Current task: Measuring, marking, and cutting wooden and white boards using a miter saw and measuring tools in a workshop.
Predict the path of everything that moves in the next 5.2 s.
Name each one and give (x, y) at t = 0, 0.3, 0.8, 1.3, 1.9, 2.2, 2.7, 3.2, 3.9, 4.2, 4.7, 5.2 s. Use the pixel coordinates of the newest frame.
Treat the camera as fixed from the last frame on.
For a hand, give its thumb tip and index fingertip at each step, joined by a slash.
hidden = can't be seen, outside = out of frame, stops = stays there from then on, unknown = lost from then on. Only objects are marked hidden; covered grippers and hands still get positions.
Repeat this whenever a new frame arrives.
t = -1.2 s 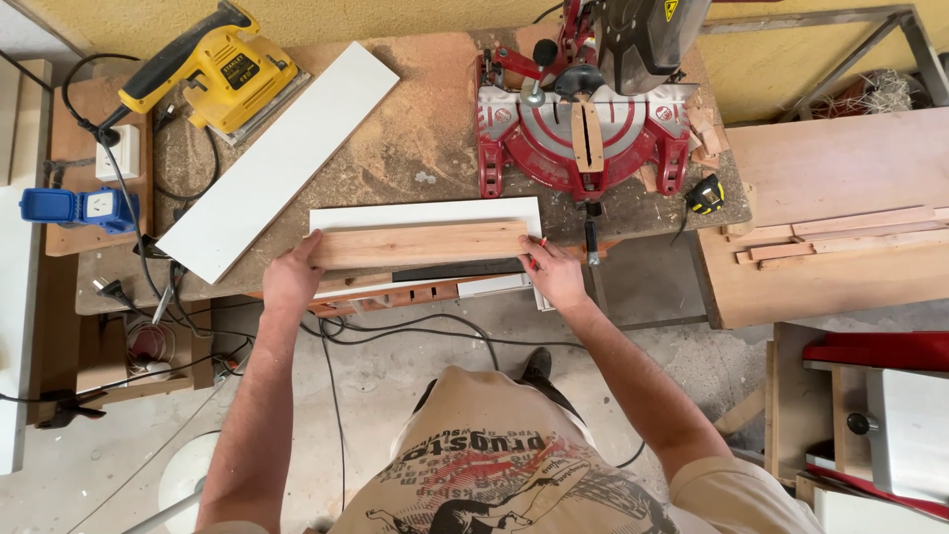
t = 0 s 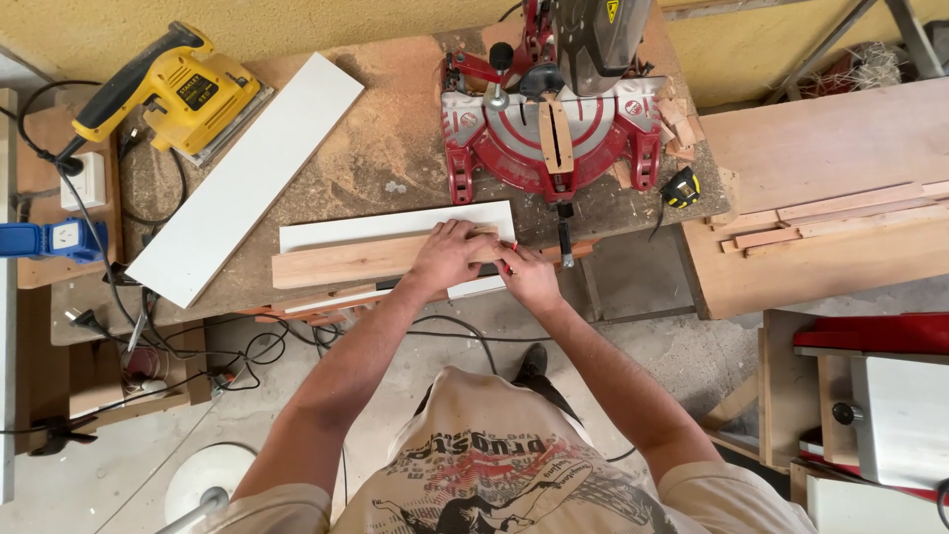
light wooden plank: (385, 258) (386, 257) (386, 256) (389, 256) (387, 257) (387, 257) (362, 305) (487, 285) (786, 235) (761, 221) (748, 207) (762, 194)
short white board: (396, 231) (396, 231) (396, 231) (396, 231) (396, 231) (396, 231) (396, 231) (396, 231) (396, 231) (399, 244) stops
red pencil: (509, 258) (508, 259) (527, 239) (518, 238) (514, 240) (522, 259) (526, 326) (641, 335) (762, 331) (760, 297) hidden hidden
left hand: (478, 267)/(490, 242) (478, 265)/(490, 240) (476, 263)/(491, 238) (476, 263)/(491, 239) (476, 265)/(489, 241) (476, 265)/(490, 240) (459, 303)/(473, 278) (616, 352)/(635, 337) (487, 280)/(486, 247) (445, 283)/(443, 236) (423, 286)/(434, 228) (429, 282)/(439, 224)
right hand: (497, 259)/(494, 253) (496, 258)/(494, 253) (533, 241)/(521, 231) (509, 240)/(506, 239) (505, 242)/(503, 239) (516, 260)/(513, 256) (522, 321)/(524, 343) (598, 339)/(630, 347) (766, 305)/(763, 310) (754, 272)/(757, 284) (752, 272)/(748, 282) (634, 163)/(625, 159)

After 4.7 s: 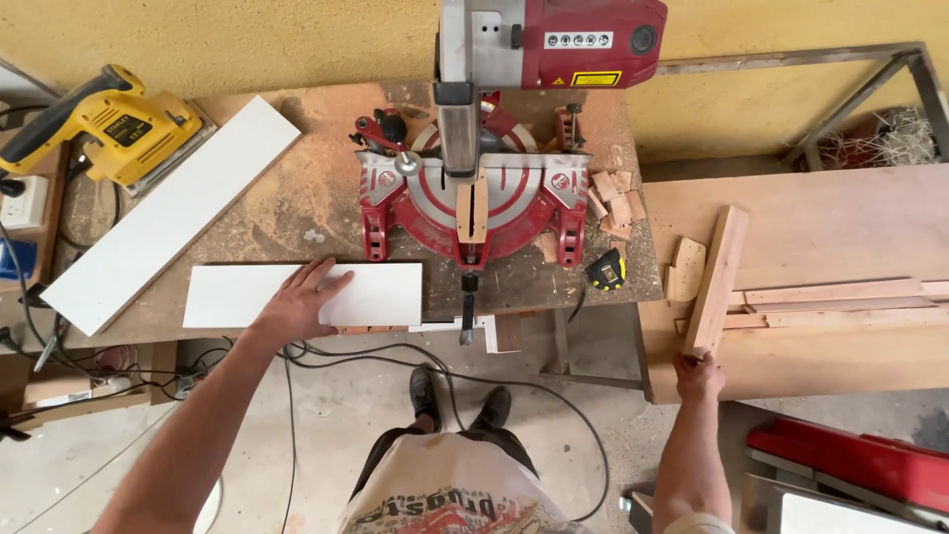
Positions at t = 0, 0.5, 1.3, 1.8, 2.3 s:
short white board: (302, 295) (303, 292) (304, 266) (351, 200) (367, 185)
left hand: (332, 333)/(351, 276) (338, 330)/(356, 272) (343, 307)/(371, 252) (387, 246)/(417, 190) (407, 226)/(413, 188)
right hand: (713, 351)/(712, 360) (547, 238)/(537, 233) (459, 246)/(465, 235) (475, 244)/(473, 206) (490, 221)/(487, 196)

